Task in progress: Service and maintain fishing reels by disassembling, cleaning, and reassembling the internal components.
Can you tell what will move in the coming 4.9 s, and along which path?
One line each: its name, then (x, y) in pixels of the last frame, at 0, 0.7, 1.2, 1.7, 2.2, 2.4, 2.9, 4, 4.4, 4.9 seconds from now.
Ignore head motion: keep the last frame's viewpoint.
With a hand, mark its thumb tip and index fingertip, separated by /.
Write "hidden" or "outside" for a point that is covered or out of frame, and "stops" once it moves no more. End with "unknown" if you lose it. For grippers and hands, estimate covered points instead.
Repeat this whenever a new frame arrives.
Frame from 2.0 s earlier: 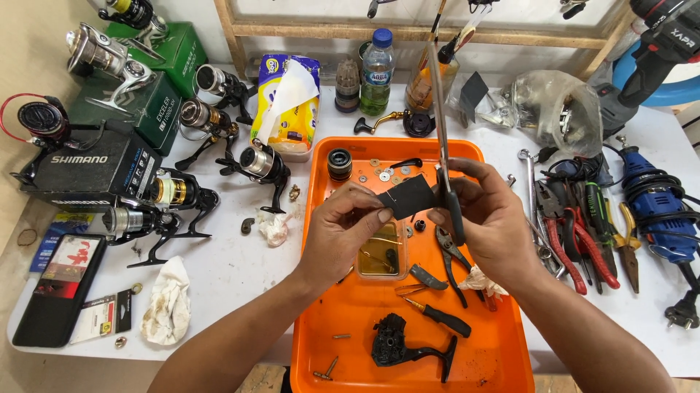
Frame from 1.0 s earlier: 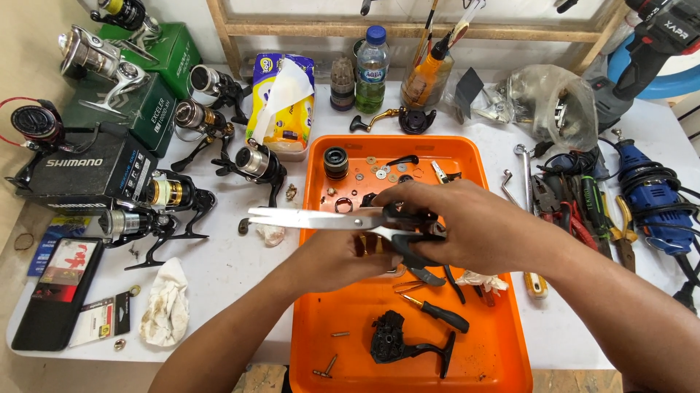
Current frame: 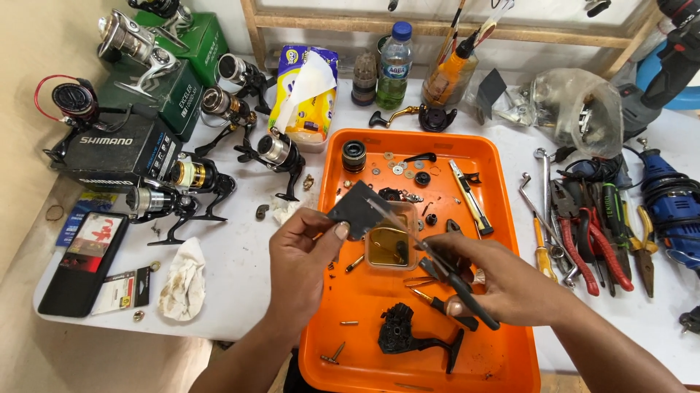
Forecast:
black-handled scissors: (424, 247) (404, 265) (397, 263) (392, 270) (383, 282) (375, 288) (378, 283) (379, 275) stops
black sandpaper piece: (358, 210) (355, 243) (363, 260) (362, 273) (356, 289) (348, 297) (326, 273) (336, 269) (337, 273) (333, 281)
left hand: (344, 230)/(333, 235) (342, 262)/(333, 264) (352, 276)/(347, 273) (351, 289)/(346, 287) (346, 307)/(339, 307) (340, 317)/(334, 315) (320, 287)/(317, 289) (332, 284)/(327, 284) (330, 288)/(330, 282) (327, 293)/(321, 291)
right hand: (445, 305)/(418, 252) (427, 316)/(394, 266) (421, 317)/(393, 263) (421, 323)/(392, 266) (410, 331)/(381, 275) (402, 334)/(371, 280) (400, 335)/(373, 277) (403, 322)/(382, 267) (403, 320)/(383, 272) (409, 332)/(384, 275)

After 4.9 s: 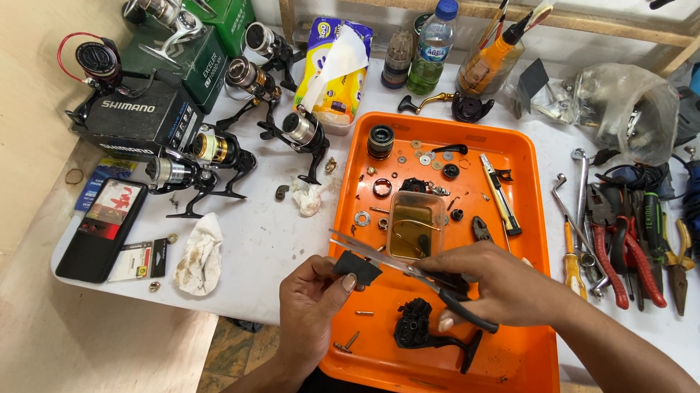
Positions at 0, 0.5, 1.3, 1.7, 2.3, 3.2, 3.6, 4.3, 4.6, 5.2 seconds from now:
black-handled scissors: (412, 270) (409, 272) (409, 268) (405, 268) (406, 275) (403, 273) (404, 272) (405, 270) (411, 272) (559, 194)
black sandpaper piece: (358, 269) (360, 255) (361, 252) (363, 254) (356, 258) (357, 256) (358, 257) (354, 256) (346, 248) (356, 277)
left hand: (351, 280)/(345, 278) (358, 269)/(357, 252) (358, 266)/(354, 261) (357, 268)/(351, 265) (354, 269)/(356, 258) (355, 270)/(355, 260) (360, 271)/(361, 255) (360, 262)/(358, 251) (347, 253)/(332, 259) (362, 280)/(357, 281)
right hand: (439, 329)/(411, 267) (432, 329)/(401, 260) (429, 324)/(404, 257) (428, 320)/(407, 264) (430, 333)/(395, 259) (425, 326)/(393, 264) (429, 326)/(403, 267) (424, 316)/(399, 268) (440, 319)/(407, 278) (552, 231)/(572, 196)

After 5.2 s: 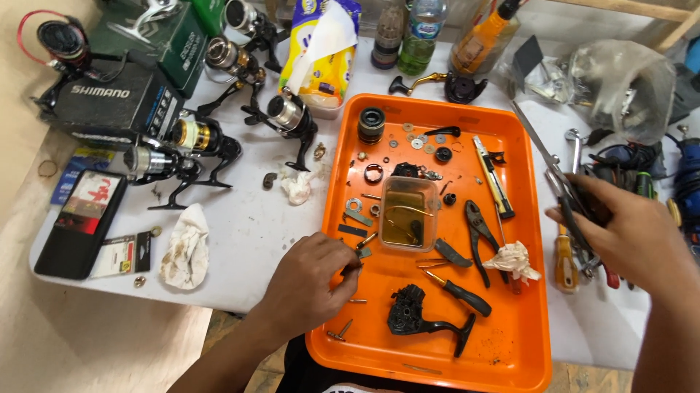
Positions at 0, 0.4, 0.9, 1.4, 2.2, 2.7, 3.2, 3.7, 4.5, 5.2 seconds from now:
black-handled scissors: (558, 177) (533, 161) (525, 171) stops
black sandpaper piece: (351, 266) (349, 270) (346, 275) (343, 280) (335, 264) (313, 227) (311, 227) (308, 225) (313, 224) (334, 231)
grey sandpaper strip: (362, 253) (362, 253) (362, 253) (362, 253) (362, 253) (362, 253) (362, 253) (357, 254) (356, 310) (359, 323)
left hand: (357, 269)/(352, 270) (351, 284)/(351, 281) (339, 293)/(342, 283) (344, 293)/(352, 290) (339, 272)/(342, 270) (313, 229)/(313, 227) (311, 227)/(311, 227) (310, 225)/(308, 225) (314, 226)/(313, 227) (334, 234)/(332, 232)
right hand: (551, 215)/(571, 178) (549, 193)/(559, 162) (546, 195)/(554, 166) (539, 193)/(556, 168) (372, 255)/(379, 227) (367, 223)/(368, 217) (370, 219)/(371, 220) (364, 268)/(372, 265) (366, 296)/(373, 297) (370, 301)/(377, 284)

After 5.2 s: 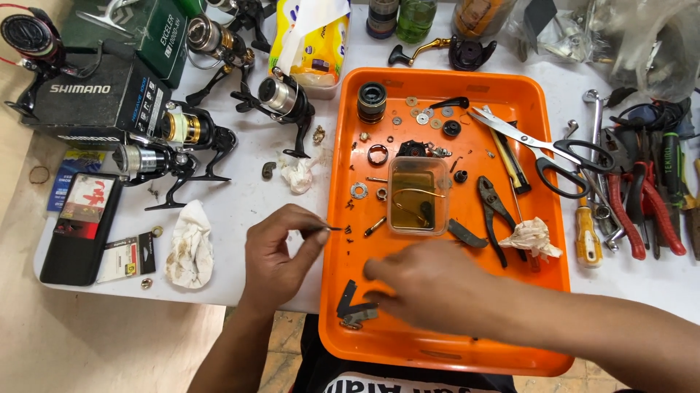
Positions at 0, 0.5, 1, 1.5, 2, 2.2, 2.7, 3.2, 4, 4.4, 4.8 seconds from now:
black sandpaper piece: (327, 228) (470, 188) (487, 158) (487, 153) (490, 156) (497, 154) (477, 169) (460, 151) (467, 158) stops
small thin metal pin: hidden hidden hidden hidden hidden hidden (445, 155) (452, 158) (465, 166) stops
left hand: (326, 231)/(325, 229) (473, 194)/(464, 192) (431, 169)/(431, 160) (423, 182)/(428, 179) (420, 191)/(426, 186) (420, 192)/(427, 188) (436, 163)/(435, 156) (452, 170)/(451, 149) (461, 170)/(465, 167) (464, 170)/(463, 170) (464, 172)/(463, 177)
right hand: (372, 297)/(378, 279) (481, 200)/(483, 185) (498, 170)/(492, 159) (495, 162)/(491, 157) (503, 165)/(499, 155) (509, 162)/(502, 153) (488, 175)/(481, 160) (465, 161)/(465, 144) (472, 160)/(476, 156) stops

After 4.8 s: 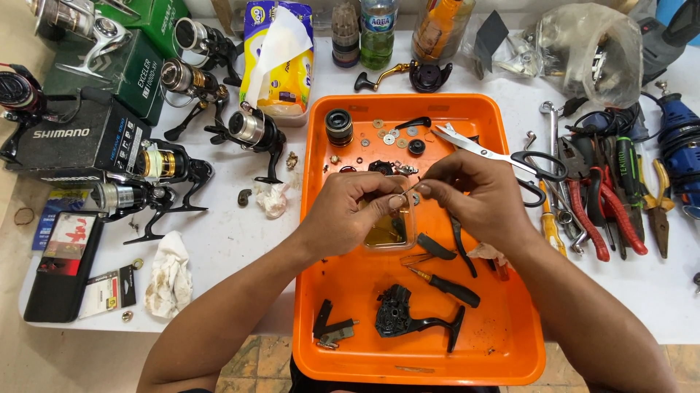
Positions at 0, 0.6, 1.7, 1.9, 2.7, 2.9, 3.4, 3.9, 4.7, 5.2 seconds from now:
black sandpaper piece: (417, 187) (414, 195) (412, 202) (414, 202) (415, 204) (421, 206) (418, 217) (420, 225) (412, 198) (421, 193)
small thin metal pin: (408, 191) (405, 197) (405, 208) (407, 206) (407, 208) (405, 209) (408, 217) (410, 223) (407, 205) (407, 200)
left hand: (405, 198)/(407, 202) (404, 198)/(409, 204) (402, 210)/(399, 214) (402, 208)/(399, 214) (402, 210)/(399, 214) (397, 206)/(396, 213) (403, 217)/(410, 223) (402, 223)/(407, 231) (405, 214)/(401, 212) (399, 210)/(395, 209)
right hand: (417, 186)/(423, 178) (416, 190)/(422, 185) (417, 203)/(417, 203) (419, 199)/(415, 201) (424, 203)/(416, 207) (429, 203)/(418, 207) (424, 215)/(411, 218) (426, 224)/(411, 225) (416, 196)/(414, 204) (426, 181)/(418, 184)

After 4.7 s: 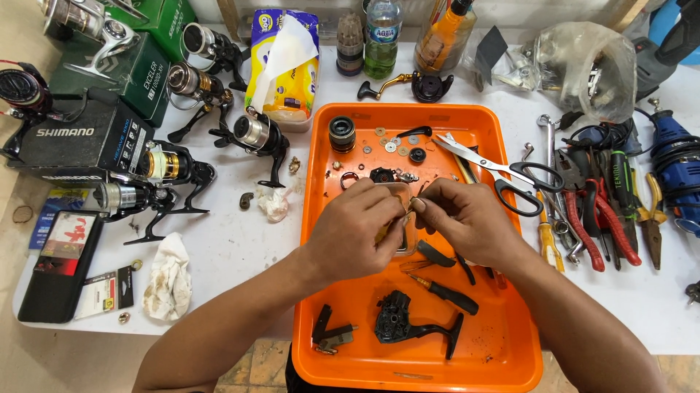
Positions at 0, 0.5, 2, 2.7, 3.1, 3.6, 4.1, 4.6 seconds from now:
left hand: (407, 220)/(403, 219) (401, 216)/(397, 215) (410, 220)/(402, 223) (408, 206)/(408, 206) (411, 206)/(411, 205) (414, 211)/(412, 211) (405, 207)/(405, 205) (406, 207)/(408, 209)
right hand: (417, 203)/(415, 211) (427, 189)/(420, 192) (421, 208)/(416, 200) (421, 202)/(417, 193) (419, 202)/(414, 185) (418, 203)/(418, 196) stops

